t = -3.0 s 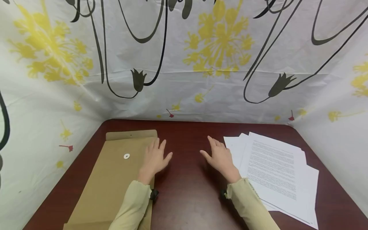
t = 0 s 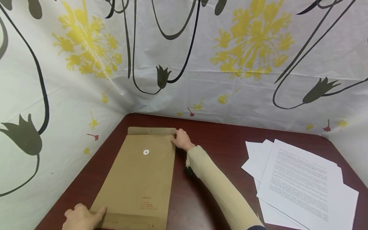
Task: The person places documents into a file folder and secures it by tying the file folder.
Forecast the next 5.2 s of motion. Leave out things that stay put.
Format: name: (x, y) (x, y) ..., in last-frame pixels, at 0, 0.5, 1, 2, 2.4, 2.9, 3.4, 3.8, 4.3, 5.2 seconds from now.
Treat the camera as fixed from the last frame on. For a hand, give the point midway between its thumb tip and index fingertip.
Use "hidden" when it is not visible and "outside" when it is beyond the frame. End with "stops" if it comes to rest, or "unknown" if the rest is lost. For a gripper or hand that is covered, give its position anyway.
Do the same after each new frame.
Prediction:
brown string-tie file envelope: (141, 176) (143, 177) (152, 174) (174, 171) (185, 172) (191, 173) (193, 174) stops
left hand: (97, 212) (101, 210) (106, 199) (134, 156) (149, 149) (160, 144) (164, 141) (165, 142) (172, 146) (241, 193)
right hand: (175, 137) (178, 139) (191, 142) (229, 168) (238, 184) (244, 199) (244, 209) (245, 211) (255, 189) (250, 179)

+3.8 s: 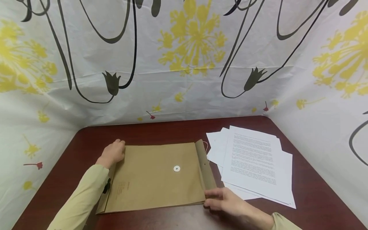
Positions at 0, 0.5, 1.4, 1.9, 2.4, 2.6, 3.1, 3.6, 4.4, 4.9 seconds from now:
left hand: (125, 150) (133, 152) (204, 182) (205, 184) (195, 174) (193, 173) (194, 173) (199, 180) (223, 163) (229, 160)
right hand: (208, 198) (215, 175) (211, 167) (211, 168) (212, 169) (212, 169) (210, 169) (215, 166) (275, 167) (286, 171)

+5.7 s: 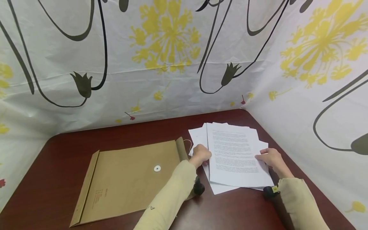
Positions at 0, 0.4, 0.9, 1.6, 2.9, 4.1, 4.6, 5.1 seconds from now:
white printed document: (235, 152) (234, 151) (230, 147) (210, 147) (191, 175) (204, 160) (220, 155) (229, 153)
left hand: (210, 156) (210, 158) (204, 152) (183, 152) (168, 160) (164, 155) (175, 159) (183, 178)
right hand: (263, 156) (262, 151) (257, 145) (240, 150) (238, 160) (245, 164) (264, 162) (273, 159)

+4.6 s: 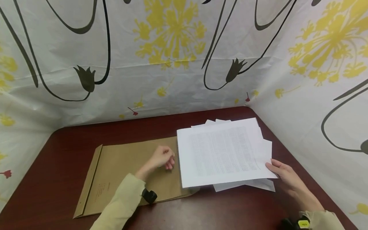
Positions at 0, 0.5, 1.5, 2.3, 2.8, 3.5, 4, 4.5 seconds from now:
white printed document: (223, 153) (233, 151) (212, 154) (197, 157) (190, 160) (187, 160) hidden hidden
left hand: (177, 156) (185, 175) (184, 174) stops
right hand: (267, 162) (277, 159) (250, 158) (226, 162) (211, 165) (199, 169) (186, 172) (183, 177)

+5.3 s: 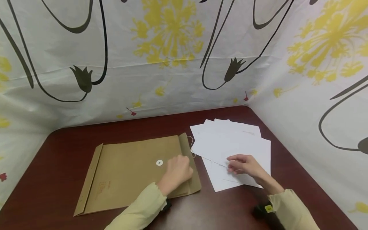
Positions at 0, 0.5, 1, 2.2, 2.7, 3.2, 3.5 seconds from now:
white document with blank back: (232, 150) (232, 150) (234, 151) (239, 148) (244, 147) (265, 141) (266, 140)
left hand: (188, 168) (201, 147) (204, 143) (207, 142) (208, 139) (220, 134) (216, 133)
right hand: (232, 161) (263, 162) (271, 160) (278, 157) (286, 152) (318, 149) (321, 149)

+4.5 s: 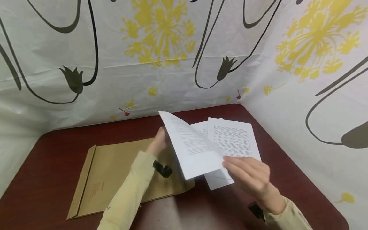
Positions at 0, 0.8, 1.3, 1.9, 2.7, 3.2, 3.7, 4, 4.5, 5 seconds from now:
white document with blank back: (191, 144) (183, 144) (181, 146) (186, 152) (191, 149) (188, 153) (185, 163) (183, 171) (181, 178) (188, 177)
left hand: (179, 122) (171, 125) (172, 125) (169, 136) (168, 154) (163, 153) (161, 154) (161, 158) (159, 163) (156, 163)
right hand: (231, 164) (206, 176) (212, 146) (212, 147) (217, 149) (215, 157) (209, 172) (222, 162) (228, 166) (231, 168)

